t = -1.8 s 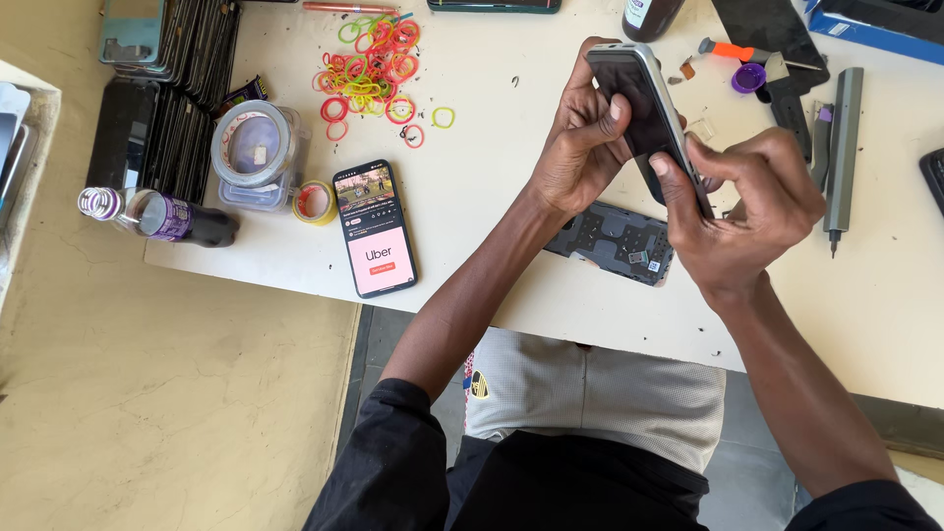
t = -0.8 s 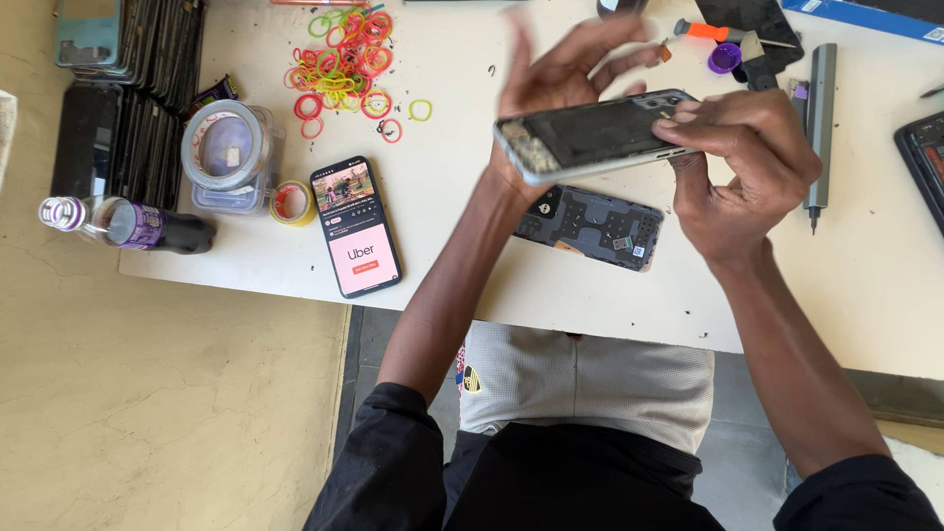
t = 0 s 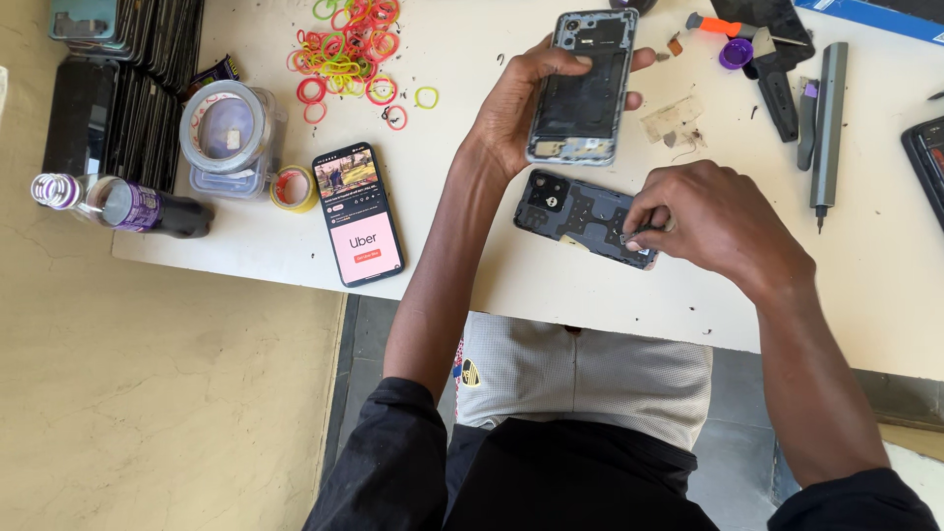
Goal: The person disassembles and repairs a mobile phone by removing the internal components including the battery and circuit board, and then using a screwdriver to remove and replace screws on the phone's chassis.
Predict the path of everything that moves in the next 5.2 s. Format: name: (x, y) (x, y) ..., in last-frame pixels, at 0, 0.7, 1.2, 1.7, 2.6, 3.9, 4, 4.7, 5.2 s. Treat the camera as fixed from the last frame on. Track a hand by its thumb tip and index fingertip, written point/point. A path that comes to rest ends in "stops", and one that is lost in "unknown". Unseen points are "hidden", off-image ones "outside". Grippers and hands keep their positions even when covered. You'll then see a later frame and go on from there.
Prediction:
opened smartphone chassis: (583, 87) (599, 95) (606, 102) (611, 103) (600, 95) (587, 83) (588, 81) (630, 83) (631, 92)
small SIM tray: (627, 240) (652, 161) (685, 123) (645, 139) (644, 140) hidden hidden hidden hidden
left hand: (580, 70)/(625, 30) (595, 82)/(577, 36) (600, 91)/(581, 46) (605, 89)/(594, 45) (594, 79)/(558, 27) (601, 66)/(584, 29) (601, 58)/(586, 18) (617, 53)/(646, 20) (620, 60)/(649, 24)
right hand: (643, 249)/(639, 234) (651, 156)/(648, 149) (675, 118)/(691, 110) (652, 149)/(655, 147) (652, 148)/(646, 137) (618, 249)/(618, 243) (620, 254)/(610, 241) (631, 178)/(637, 162) (630, 186)/(628, 169)

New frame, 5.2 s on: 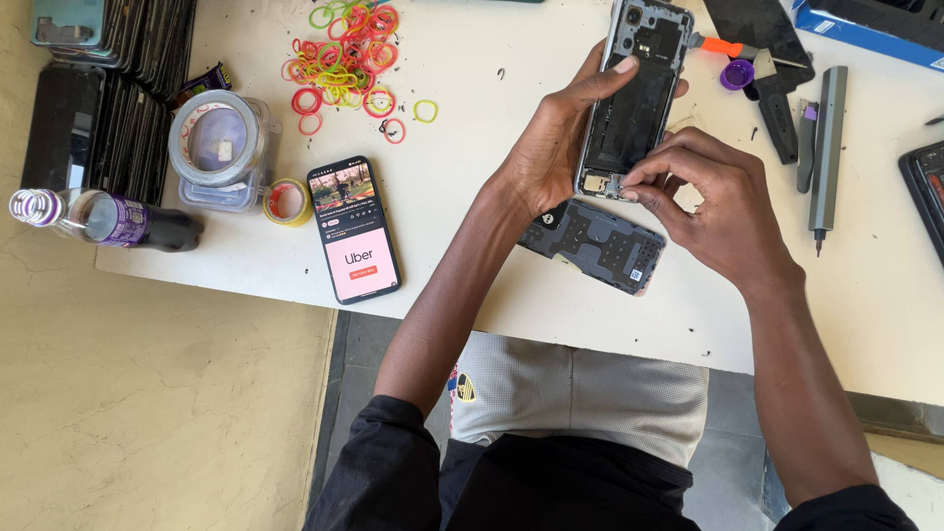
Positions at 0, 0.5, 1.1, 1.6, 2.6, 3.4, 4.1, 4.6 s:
opened smartphone chassis: (631, 100) (632, 106) (646, 83) (653, 59) (670, 63) (659, 63) (639, 82) (630, 102)
orange-handled screwdriver: (724, 47) (724, 47) (740, 38) outside (776, 105) (749, 126) (714, 147) (699, 156)
left hand: (622, 68)/(651, 30) (628, 74)/(651, 45) (642, 151)/(652, 53) (625, 171)/(651, 26) (645, 186)/(675, 32) (636, 175)/(657, 37) (612, 179)/(642, 55) (621, 121)/(634, 76)
right hand: (628, 195)/(627, 179) (637, 198)/(628, 178) (760, 96)/(764, 60) outside (766, 111)/(814, 69) (734, 132)/(774, 109) (682, 154)/(716, 117) (674, 161)/(694, 120)

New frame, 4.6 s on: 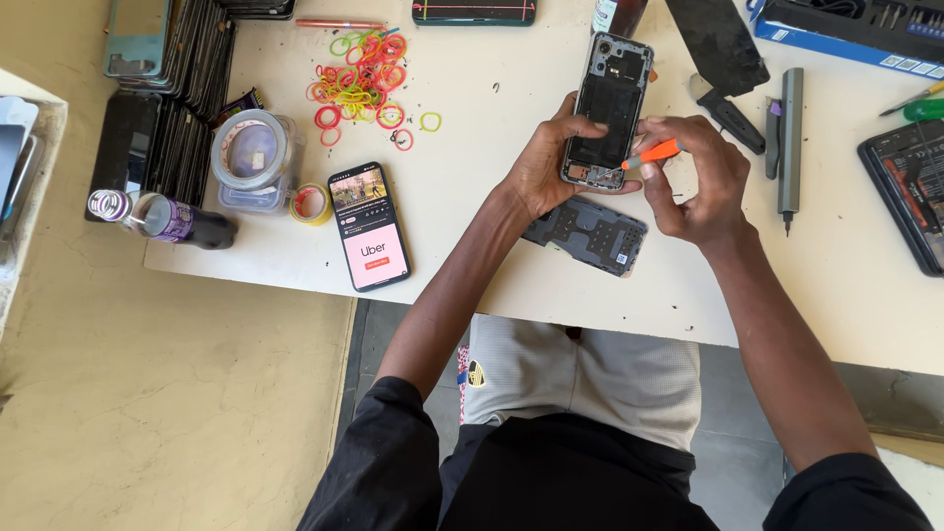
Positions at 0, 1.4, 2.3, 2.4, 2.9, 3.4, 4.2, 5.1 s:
opened smartphone chassis: (608, 114) (605, 128) (599, 129) (599, 129) (600, 129) (599, 130) (592, 125) (617, 135)
orange-handled screwdriver: (658, 152) (618, 183) (620, 174) (616, 176) (612, 183) (621, 179) (615, 222) (617, 192)
left hand: (599, 129)/(611, 92) (579, 88)/(634, 107) (574, 88)/(626, 110) (573, 89)/(626, 109) (573, 94)/(624, 107) (575, 92)/(628, 109) (564, 88)/(618, 94) (590, 95)/(647, 116)
right hand: (643, 160)/(655, 123) (603, 197)/(610, 162) (607, 189)/(610, 157) (617, 185)/(606, 157) (599, 187)/(598, 165) (596, 184)/(607, 157) (603, 237)/(588, 230) (611, 208)/(603, 194)

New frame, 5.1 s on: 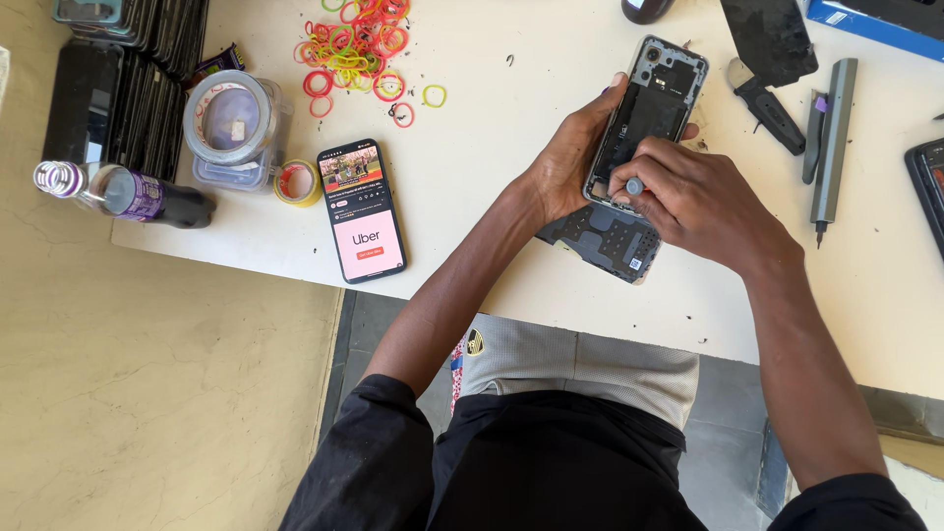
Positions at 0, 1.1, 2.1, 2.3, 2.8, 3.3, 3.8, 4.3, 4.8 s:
orange-handled screwdriver: (639, 187) (662, 185) (713, 129) (690, 131) (677, 132) (670, 137) (651, 160) (625, 188) (626, 178)
left hand: (619, 74)/(680, 102) (610, 74)/(667, 109) (605, 72)/(663, 102) (603, 68)/(662, 107) (601, 65)/(664, 101) (603, 70)/(649, 116) (603, 69)/(657, 104) (604, 76)/(665, 97) (603, 72)/(663, 93)
right hand: (630, 204)/(623, 188) (627, 200)/(611, 191) (701, 125)/(723, 109) (668, 129)/(713, 94) (647, 153)/(710, 88) (641, 159)/(697, 93) (634, 171)/(667, 111) (607, 201)/(627, 154) (606, 200)/(630, 147)

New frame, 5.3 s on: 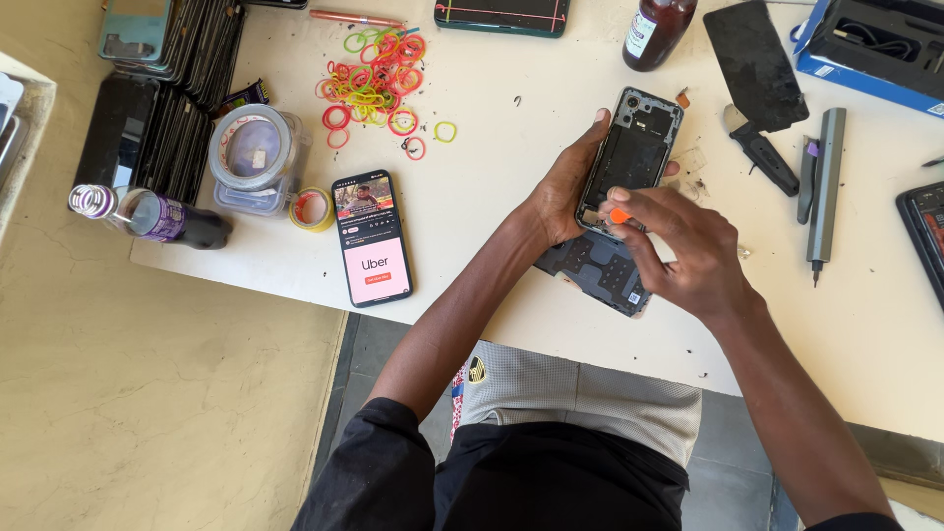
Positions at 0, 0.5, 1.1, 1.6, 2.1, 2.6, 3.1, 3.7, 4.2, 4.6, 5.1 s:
orange-handled screwdriver: (618, 215) (626, 211) (619, 210) (631, 207) (632, 205) (621, 208) (626, 210) (626, 209) (621, 258) (605, 258) (592, 255)
right hand: (612, 226)/(615, 187) (603, 231)/(624, 177) (602, 223)/(614, 181) (599, 221)/(632, 172) (621, 227)/(641, 186) (613, 220)/(626, 179) (613, 215)/(627, 179) (610, 213)/(630, 179) (608, 279)/(591, 257) (600, 269)/(588, 251) (585, 267)/(591, 256)

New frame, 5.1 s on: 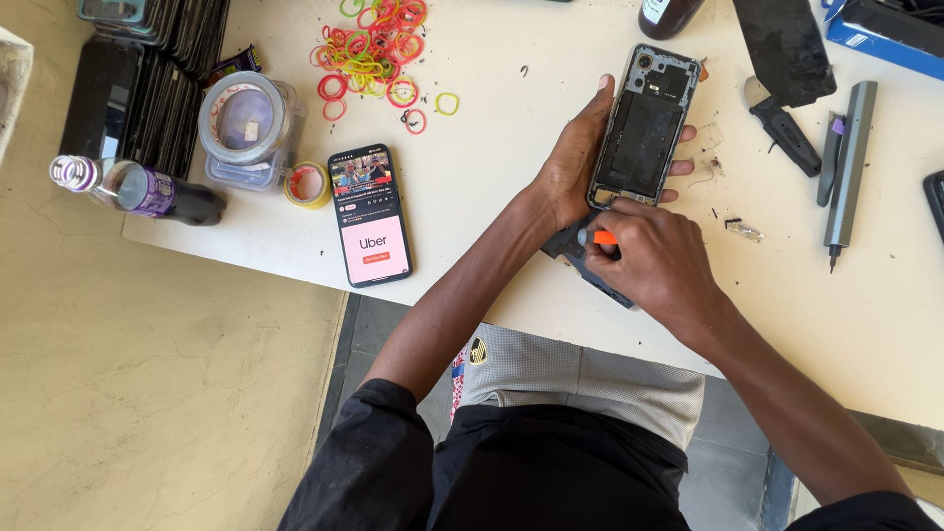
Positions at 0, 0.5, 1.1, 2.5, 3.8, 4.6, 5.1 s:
opened smartphone chassis: (643, 128) (644, 128) (643, 131) (661, 176) (647, 181) (642, 192) (643, 192)
orange-handled screwdriver: (603, 237) (595, 243) (602, 257) (716, 145) (795, 110) (770, 123) (748, 137)
left hand: (603, 80)/(676, 98) (606, 81)/(677, 99) (607, 86)/(677, 97) (672, 181)/(694, 119) (672, 162)/(680, 86) (680, 170)/(692, 118) (680, 168)/(693, 119)
right hand: (595, 250)/(602, 239) (600, 254)/(613, 240) (614, 262)/(611, 247) (705, 149)/(713, 134) (773, 119)/(781, 89) (744, 126)/(797, 99) (719, 128)/(787, 99)

